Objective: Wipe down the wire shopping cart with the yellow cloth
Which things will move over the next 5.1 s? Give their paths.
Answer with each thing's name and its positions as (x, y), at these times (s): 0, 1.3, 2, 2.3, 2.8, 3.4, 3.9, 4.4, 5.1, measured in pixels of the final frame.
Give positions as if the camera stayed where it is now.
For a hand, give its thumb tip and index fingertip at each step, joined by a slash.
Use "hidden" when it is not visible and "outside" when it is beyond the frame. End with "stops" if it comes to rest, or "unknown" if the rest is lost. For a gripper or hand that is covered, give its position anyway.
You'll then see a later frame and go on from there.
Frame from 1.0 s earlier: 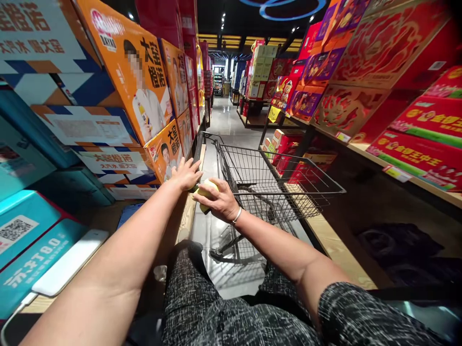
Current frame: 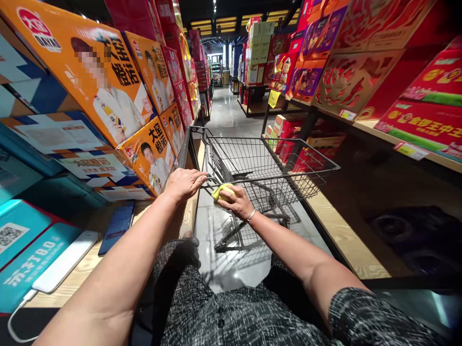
yellow cloth: (223, 192) (225, 181) (268, 184) (228, 187) (256, 218) (251, 201) (256, 189) (262, 214) (307, 183)
wire shopping cart: (258, 175) (259, 175) (259, 177) (261, 177) (252, 174) (250, 175) (246, 174) (246, 176) (241, 175)
left hand: (206, 178)/(207, 175) (212, 182)/(210, 183) (217, 181)/(216, 180) (227, 187)/(226, 171) (224, 187)/(218, 183) (226, 192)/(231, 180) (219, 188)/(225, 180) (219, 186)/(223, 181) (236, 186)/(235, 179)
right hand: (223, 203)/(217, 202) (230, 190)/(223, 180) (276, 194)/(269, 180) (225, 194)/(219, 191) (256, 219)/(253, 223) (250, 208)/(243, 208) (258, 198)/(251, 194) (265, 213)/(260, 215) (309, 188)/(301, 177)

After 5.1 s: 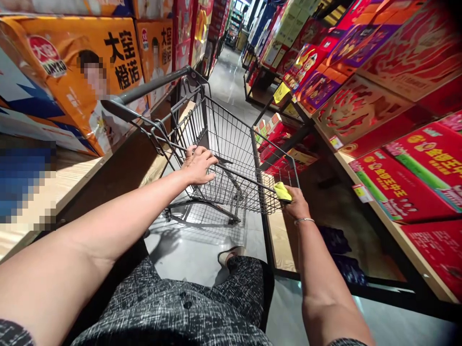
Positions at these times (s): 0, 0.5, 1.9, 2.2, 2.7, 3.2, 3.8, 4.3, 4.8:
yellow cloth: (282, 192) (267, 184) (233, 232) (248, 234) (227, 252) (262, 265) (237, 234) (218, 232) (226, 224)
wire shopping cart: (224, 161) (230, 156) (234, 168) (232, 171) (230, 174) (228, 175) (229, 169) (227, 159) (224, 157)
left hand: (216, 174)/(217, 165) (234, 172)/(237, 162) (231, 181)/(227, 179) (239, 201)/(235, 196) (246, 220)/(239, 217) (246, 219)/(240, 218) (245, 201)/(234, 203) (229, 184)/(230, 184) (225, 194)/(225, 195)
right hand: (282, 198)/(279, 185) (271, 196)/(268, 181) (232, 242)/(227, 235) (243, 249)/(235, 237) (218, 260)/(214, 256) (262, 279)/(250, 269) (233, 247)/(225, 238) (218, 242)/(211, 234) (230, 231)/(223, 225)

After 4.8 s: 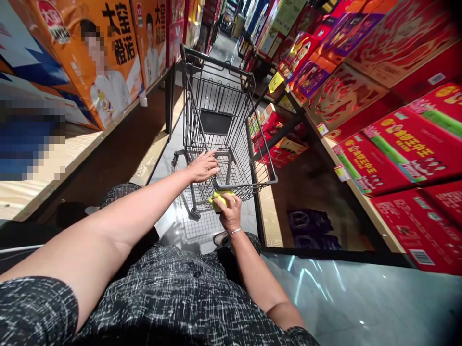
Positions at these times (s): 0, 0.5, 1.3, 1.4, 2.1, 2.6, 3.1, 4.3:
yellow cloth: (220, 199) (215, 177) (196, 185) (184, 192) (206, 181) (193, 206) (200, 185) (182, 172)
wire shopping cart: (218, 136) (219, 135) (214, 138) (215, 137) (210, 138) (209, 138) (204, 136) (200, 134)
left hand: (219, 170)/(219, 172) (204, 170)/(202, 172) (182, 161)/(187, 163) (182, 161)/(187, 164) (193, 164)/(195, 166) (193, 174)/(191, 175) (184, 170)/(187, 167) (181, 160)/(187, 158)
right hand: (224, 204)/(217, 200) (222, 192)/(215, 175) (200, 196)/(190, 188) (188, 201)/(177, 196) (204, 191)/(195, 186) (195, 211)/(187, 212) (202, 196)/(192, 193) (187, 179)/(176, 170)

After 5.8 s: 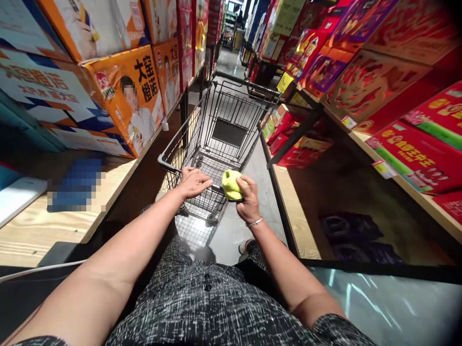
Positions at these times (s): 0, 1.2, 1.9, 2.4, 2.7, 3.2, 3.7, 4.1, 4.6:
yellow cloth: (231, 185) hidden (212, 187) (230, 170) (233, 174) (242, 170) (229, 171) (210, 155) (196, 179)
wire shopping cart: (220, 147) (221, 145) (226, 145) (225, 143) (228, 144) (237, 148) (244, 148) (247, 149) (244, 153)
left hand: (212, 182)/(207, 188) (209, 177)/(207, 181) (205, 170)/(213, 164) (234, 187)/(231, 178) (232, 189)/(232, 185) (218, 184)/(218, 174) (225, 184)/(222, 187) (200, 148)/(205, 163) (183, 147)/(195, 158)

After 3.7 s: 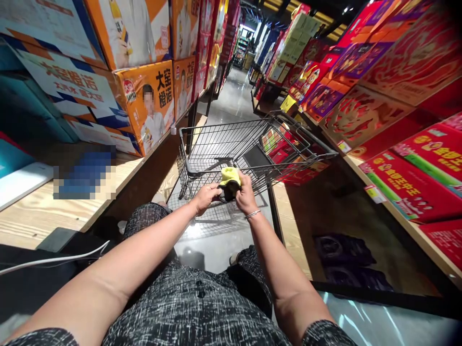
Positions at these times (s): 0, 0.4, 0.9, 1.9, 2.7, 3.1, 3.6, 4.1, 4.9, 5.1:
yellow cloth: (230, 179) (213, 162) (196, 183) (207, 196) (279, 170) (204, 169) (216, 196) (254, 173) (290, 168) (276, 175)
left hand: (224, 190)/(221, 193) (205, 154)/(208, 169) (189, 152)/(198, 163) (209, 158)/(210, 167) (207, 156)/(210, 165) (199, 150)/(204, 150) (205, 160)/(208, 160) (206, 165)/(205, 160) (215, 160)/(215, 157) (227, 167)/(227, 161)
right hand: (234, 188)/(233, 169) (220, 170)/(213, 155) (196, 192)/(189, 190) (210, 198)/(203, 198) (278, 182)/(279, 166) (208, 175)/(199, 168) (217, 198)/(213, 198) (258, 178)/(251, 172) (288, 175)/(290, 168) (268, 181)/(274, 172)

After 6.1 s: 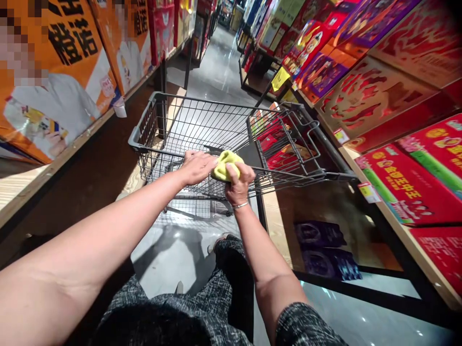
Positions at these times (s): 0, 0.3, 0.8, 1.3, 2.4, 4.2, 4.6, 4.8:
yellow cloth: (227, 165) (200, 197) (253, 190) (211, 207) (283, 221) hidden (307, 175) (292, 188)
wire shopping cart: (230, 151) (231, 152) (233, 158) (235, 163) (222, 158) (212, 168) (210, 171) (208, 170)
left hand: (217, 162)/(220, 164) (218, 160)/(218, 166) (212, 160)/(209, 165) (201, 152)/(197, 155) (225, 166)/(227, 167) (222, 201)/(225, 207) (194, 186)/(215, 177) (191, 186)/(210, 164)
right hand: (230, 180)/(224, 168) (203, 201)/(196, 200) (256, 194)/(250, 188) (212, 214)/(206, 209) (291, 231)/(285, 220) unknown

